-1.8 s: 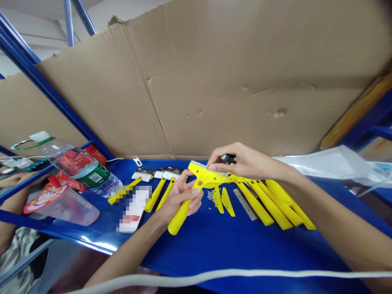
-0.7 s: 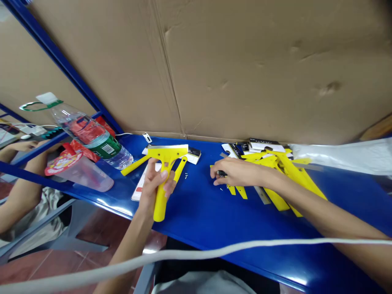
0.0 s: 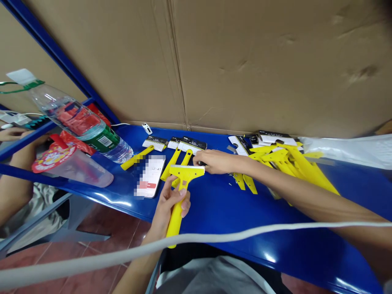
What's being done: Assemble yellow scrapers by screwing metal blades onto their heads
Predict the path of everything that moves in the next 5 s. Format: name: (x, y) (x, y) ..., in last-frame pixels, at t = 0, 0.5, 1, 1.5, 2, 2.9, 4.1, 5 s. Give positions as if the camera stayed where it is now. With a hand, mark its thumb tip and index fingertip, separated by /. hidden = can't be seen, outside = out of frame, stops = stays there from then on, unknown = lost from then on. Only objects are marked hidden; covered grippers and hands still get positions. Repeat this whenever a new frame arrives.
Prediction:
yellow scraper with metal blade: (181, 194) (188, 192) stops
black and yellow screwdriver: (202, 163) (220, 154) (220, 161) (220, 158) (221, 158) (233, 144) (234, 138) (228, 151)
left hand: (187, 189)/(179, 178) (194, 186)/(186, 175) (197, 188)/(187, 176) (200, 191)/(189, 178) (199, 187)/(192, 173) (196, 184)/(190, 172) stops
right hand: (203, 168)/(198, 170) (211, 160)/(213, 163) (205, 175)/(208, 174) (205, 176)/(212, 172) (206, 179)/(214, 167) (224, 149)/(228, 138) (226, 140)/(228, 129) (220, 167)/(214, 150)

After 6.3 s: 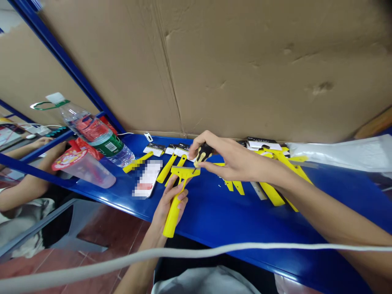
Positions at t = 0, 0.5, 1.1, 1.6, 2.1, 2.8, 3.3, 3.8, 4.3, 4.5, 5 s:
yellow scraper with metal blade: (179, 192) (179, 192) (178, 192) (179, 192) (179, 192) (183, 186) (185, 183) (177, 190) (182, 193) stops
black and yellow screwdriver: (203, 154) (205, 152) (204, 156) (205, 150) (203, 156) (217, 142) (211, 153) (202, 169) (203, 160) (199, 167) (199, 166)
left hand: (183, 184)/(177, 173) (183, 184)/(177, 173) (184, 184)/(178, 173) (183, 184)/(178, 173) (184, 184)/(179, 172) (188, 183)/(178, 171) (189, 182)/(180, 171) (182, 183)/(178, 177) (189, 184)/(185, 177) (190, 186)/(186, 178) (192, 188)/(188, 180)
right hand: (198, 166)/(195, 155) (198, 166)/(194, 150) (196, 168)/(195, 156) (199, 164)/(198, 151) (198, 167)/(195, 154) (199, 150)/(210, 145) (197, 164)/(200, 162) (202, 172)/(199, 172) (190, 166)/(191, 167) (187, 173)/(189, 175) (188, 177)/(191, 174)

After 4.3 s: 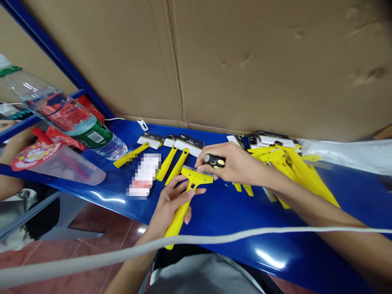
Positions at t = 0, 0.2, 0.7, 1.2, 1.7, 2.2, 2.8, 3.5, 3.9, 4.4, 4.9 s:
black and yellow screwdriver: (215, 162) (209, 170) (207, 167) (238, 142) (220, 153) (219, 157) (217, 164) (219, 160) (219, 160) (220, 155) (220, 156)
left hand: (197, 190)/(190, 178) (199, 192)/(191, 180) (199, 194)/(193, 182) (201, 191)/(194, 179) stops
right hand: (199, 168)/(199, 169) (195, 177)/(197, 179) (194, 179)/(197, 176) (226, 141)/(228, 133) (212, 158)/(219, 141) (207, 167)/(206, 142) (206, 179)/(200, 164) (210, 176)/(206, 157) (210, 176)/(205, 156) (211, 169)/(210, 152) (213, 175)/(200, 141)

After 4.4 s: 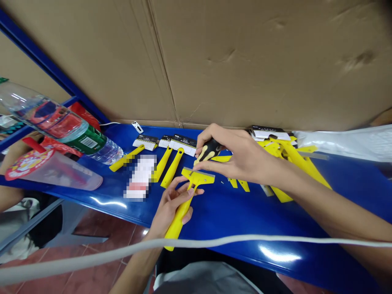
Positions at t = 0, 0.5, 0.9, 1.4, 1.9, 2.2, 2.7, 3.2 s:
yellow scraper with metal blade: (187, 199) (186, 199) (186, 199) (186, 200) (186, 202) (188, 206) (180, 195) (206, 150)
black and yellow screwdriver: (208, 152) (206, 153) (205, 156) (202, 157) (203, 156) (214, 142) (219, 148) (292, 104)
left hand: (197, 189)/(190, 179) (197, 189)/(190, 178) (197, 189)/(189, 178) (196, 190)/(188, 179) (196, 193)/(188, 179) (197, 200)/(185, 183) (184, 192)/(172, 175) (132, 192)/(120, 178)
right hand: (199, 167)/(196, 150) (201, 172)/(185, 139) (199, 171)/(190, 150) (198, 171)/(193, 155) (190, 175)/(205, 152) (195, 157)/(221, 131) (192, 176)/(209, 151) (229, 134)/(260, 112)

